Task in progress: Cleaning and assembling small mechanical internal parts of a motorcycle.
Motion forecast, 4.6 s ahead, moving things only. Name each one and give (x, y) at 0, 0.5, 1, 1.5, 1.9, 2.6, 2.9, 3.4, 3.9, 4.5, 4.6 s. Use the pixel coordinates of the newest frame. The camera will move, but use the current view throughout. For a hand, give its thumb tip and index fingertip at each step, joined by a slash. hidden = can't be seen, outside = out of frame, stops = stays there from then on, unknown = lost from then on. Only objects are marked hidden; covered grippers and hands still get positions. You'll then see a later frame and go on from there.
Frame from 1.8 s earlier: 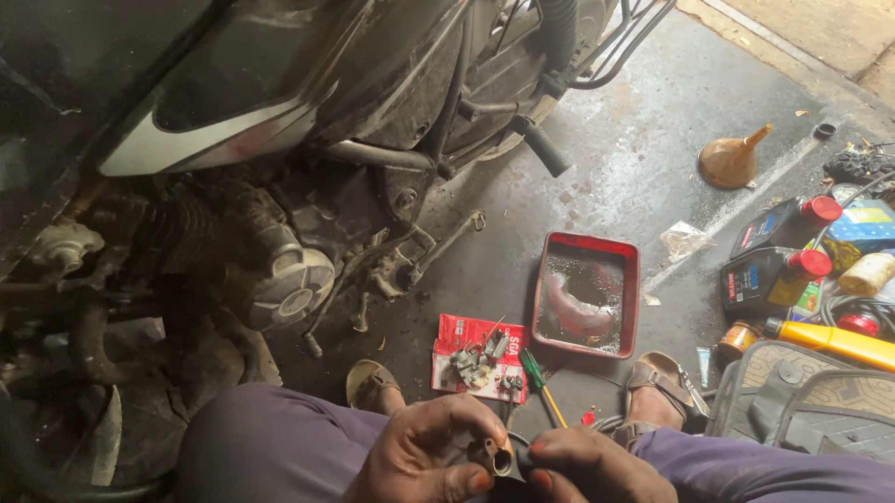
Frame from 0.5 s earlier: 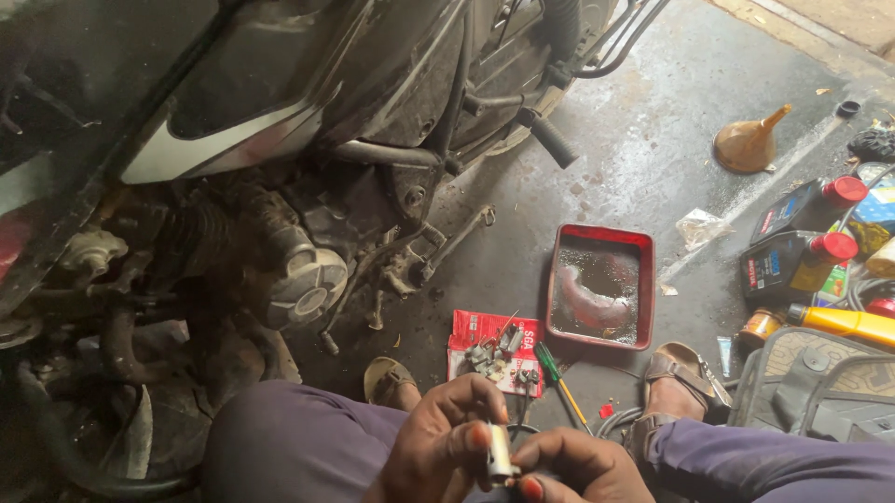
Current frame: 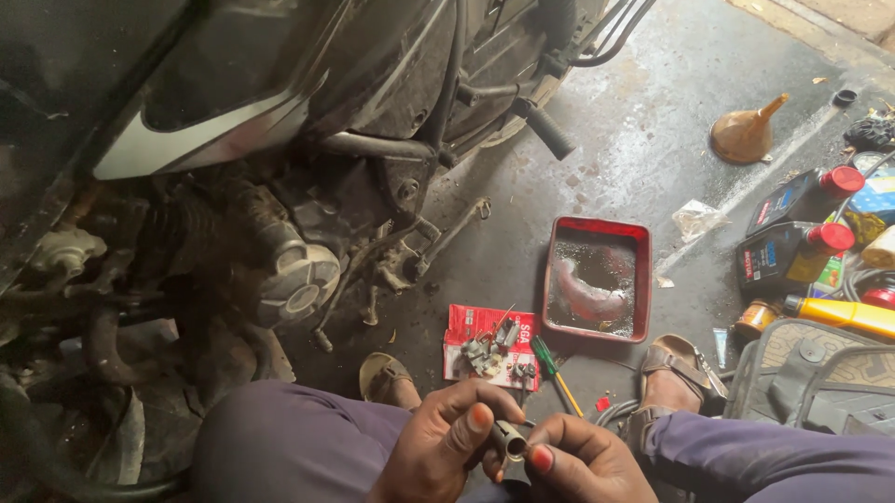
metal carburetor slide with needle: (509, 440) (509, 454) (504, 456) (504, 439) (485, 443) (503, 444) (499, 442) (508, 451) (515, 455) (516, 443) (526, 436)
dark blue cloth rag: (515, 479) (505, 490) (505, 491) (507, 481) (540, 455) (527, 465) (521, 469) (512, 476) (510, 484) (518, 486) (529, 484)
left hand: (474, 409)/(512, 418) (484, 446)/(521, 445) (479, 448)/(511, 449) (485, 451)/(511, 429) (470, 438)/(502, 435) (486, 430)/(491, 445) (490, 423)/(487, 451) (503, 430)/(491, 462) (510, 430)/(490, 465) (522, 452)/(525, 431) (504, 431)/(516, 407)
right hand: (541, 451)/(535, 458) (541, 457)/(533, 465) (535, 464)/(528, 468) (541, 451)/(531, 451) (548, 455)/(550, 414) (548, 456)/(534, 439) (537, 459)/(528, 446) (530, 459)/(532, 445) (539, 462)/(542, 452) (545, 457)/(544, 443) (555, 454)/(558, 441)

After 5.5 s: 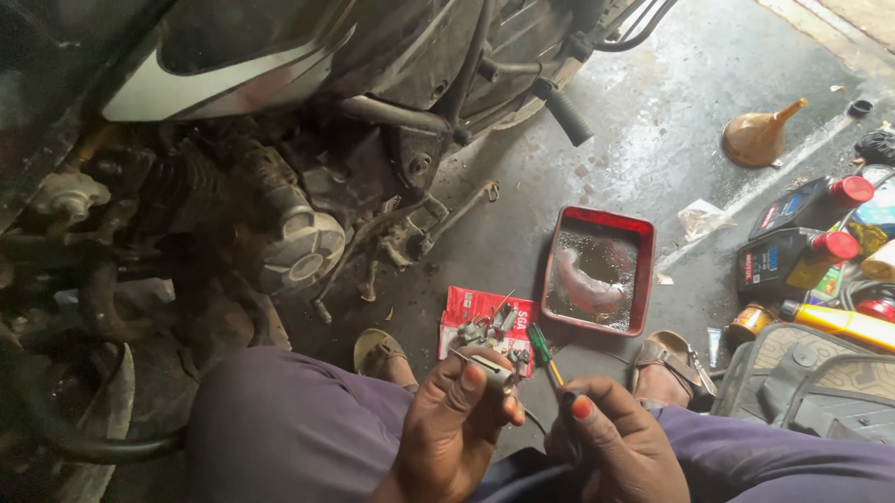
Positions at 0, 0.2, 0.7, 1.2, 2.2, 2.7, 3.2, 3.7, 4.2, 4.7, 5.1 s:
metal carburetor slide with needle: (491, 373) (491, 377) (508, 398) (511, 404) (508, 402) (495, 394) (498, 389) (374, 343) (402, 342) (466, 376) (429, 356)
dark blue cloth rag: (562, 447) (553, 437) (520, 472) (507, 483) (509, 477) (540, 439) (527, 437) (463, 419) (472, 431) (488, 444) (502, 440)
left hand: (469, 372)/(501, 366) (463, 372)/(500, 363) (482, 390)/(510, 398) (503, 412)/(516, 393) (511, 418)/(514, 396) (489, 406)/(510, 393) (470, 390)/(506, 381) (351, 344)/(389, 332) (372, 338)/(405, 334) (447, 366)/(471, 363) (402, 347)/(435, 351)
right hand: (579, 408)/(561, 397) (571, 419)/(565, 393) (535, 434)/(544, 415) (539, 438)/(535, 427) (530, 441)/(529, 426) (558, 418)/(527, 415) (548, 402)/(543, 388) (504, 449)/(493, 435) (509, 448)/(469, 422) (503, 434)/(506, 415) (536, 424)/(518, 395)

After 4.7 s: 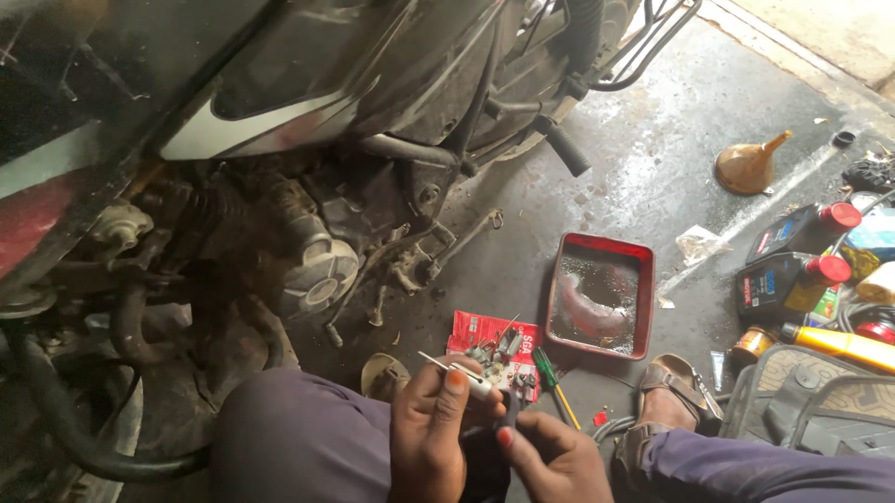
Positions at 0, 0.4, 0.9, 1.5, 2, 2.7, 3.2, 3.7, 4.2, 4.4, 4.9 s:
metal carburetor slide with needle: (471, 381) (436, 363) (451, 364) (500, 408) (514, 442) (526, 441) (527, 451) (532, 450) (512, 441) (521, 460) (525, 471)
dark blue cloth rag: (492, 454) (505, 449) (529, 447) (543, 442) (535, 443) (542, 470) (551, 472) (549, 478) (540, 465) stops
left hand: (453, 371)/(476, 370) (411, 353)/(442, 358) (436, 356)/(458, 362) (472, 414)/(487, 389) (497, 447)/(511, 427) (511, 445)/(512, 433) (504, 450)/(514, 440) (516, 447)/(520, 436) (484, 438)/(499, 425) (492, 458)/(505, 437) (510, 485)/(521, 453)
right hand: (506, 444)/(509, 426) (539, 433)/(521, 405) (597, 450)/(544, 420) (550, 466)/(547, 412) (556, 452)/(554, 440) (558, 483)/(573, 459) (558, 490)/(568, 459) (563, 491)/(575, 469) (564, 475)/(554, 454) (553, 480)/(544, 452) (541, 478)/(533, 465)

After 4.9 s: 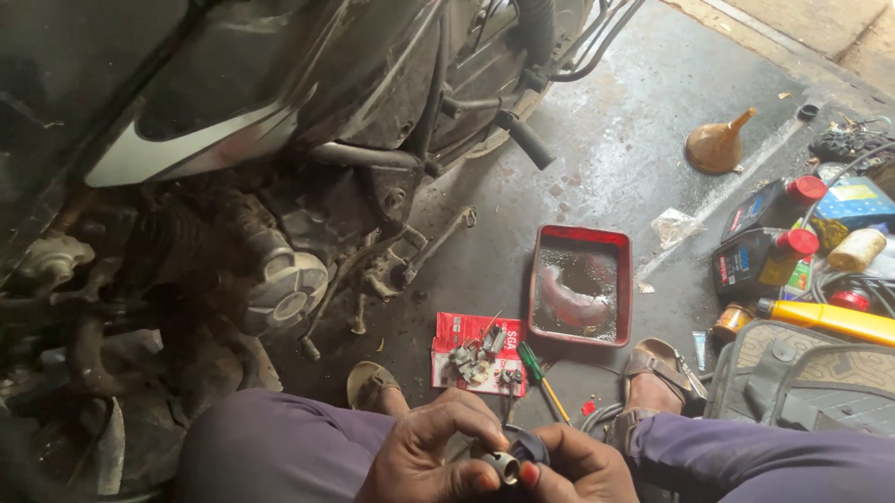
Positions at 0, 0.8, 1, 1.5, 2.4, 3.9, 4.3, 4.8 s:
metal carburetor slide with needle: (502, 467) (502, 461) (501, 452) (481, 430) (478, 463) (471, 460) (462, 437) (474, 438)
dark blue cloth rag: (526, 456) (523, 454) (517, 464) (515, 452) (507, 445) (500, 458) stops
left hand: (487, 483)/(499, 448) (490, 481)/(503, 445) (496, 476)/(505, 446) (469, 405)/(493, 400) (488, 424)/(484, 443) (477, 425)/(477, 441) (459, 405)/(479, 420) (466, 401)/(485, 428)
right hand: (528, 470)/(521, 457) (525, 463)/(516, 449) (526, 453)/(512, 445) (536, 433)/(517, 408) (509, 457)/(510, 422) (514, 453)/(499, 449) (517, 463)/(516, 429) (517, 449)/(523, 418)

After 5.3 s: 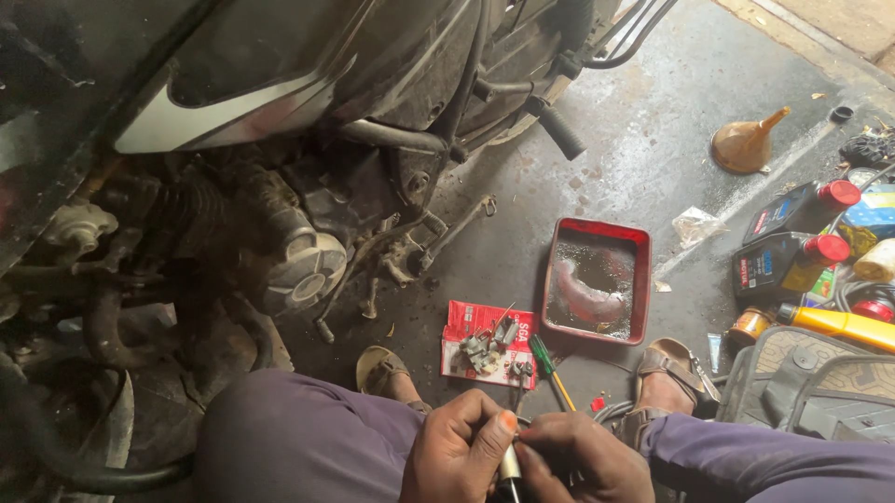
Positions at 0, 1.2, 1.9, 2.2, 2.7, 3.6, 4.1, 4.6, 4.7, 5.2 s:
metal carburetor slide with needle: (508, 462) (505, 458) (488, 440) (491, 444) (497, 447) (479, 432) (497, 448) (473, 445) stops
dark blue cloth rag: (543, 468) (533, 480) (512, 468) (515, 477) (521, 480) (522, 462) (525, 459) (505, 454) (499, 454) (538, 444)
left hand: (510, 416)/(501, 444) (508, 421)/(500, 446) (485, 403)/(496, 428) (487, 405)/(496, 430) (494, 408)/(503, 433) (463, 392)/(485, 409) (481, 407)/(513, 419) (465, 401)/(489, 422) (458, 398)/(482, 418) (465, 399)/(484, 416)
right hand: (525, 454)/(531, 437) (544, 447)/(548, 434) (520, 439)/(530, 429) (515, 443)/(517, 425) (524, 442)/(528, 431) (543, 416)/(538, 406) (550, 417)/(537, 403) (530, 435)/(514, 419) (517, 459)/(500, 431) (559, 427)/(540, 404)

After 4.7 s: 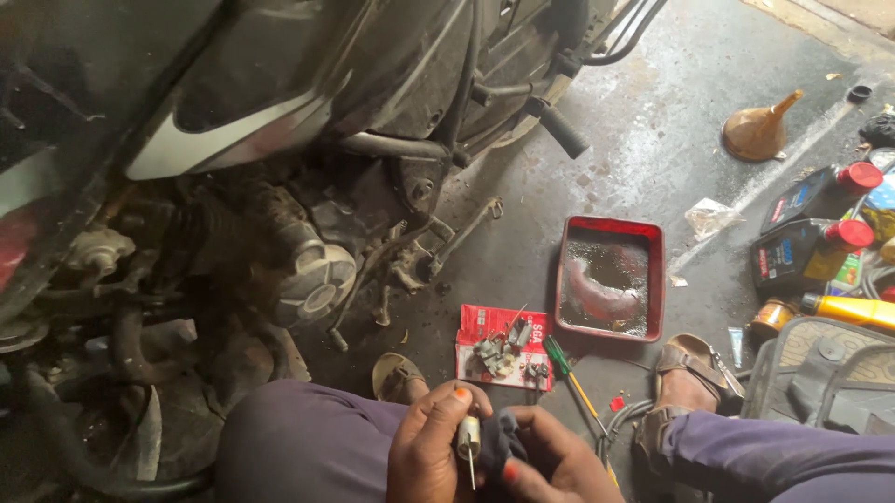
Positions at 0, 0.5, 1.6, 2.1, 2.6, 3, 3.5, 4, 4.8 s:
metal carburetor slide with needle: (468, 436) (470, 439) hidden hidden (482, 456) (467, 455) (504, 474) (511, 477) (485, 475)
dark blue cloth rag: (501, 447) (539, 436) hidden hidden hidden (555, 449) (530, 474) (534, 483) hidden
left hand: (457, 393)/(481, 413) (460, 393)/(481, 410) (497, 395)/(484, 371) unknown
right hand: (517, 452)/(501, 425) (560, 419)/(541, 397) unknown

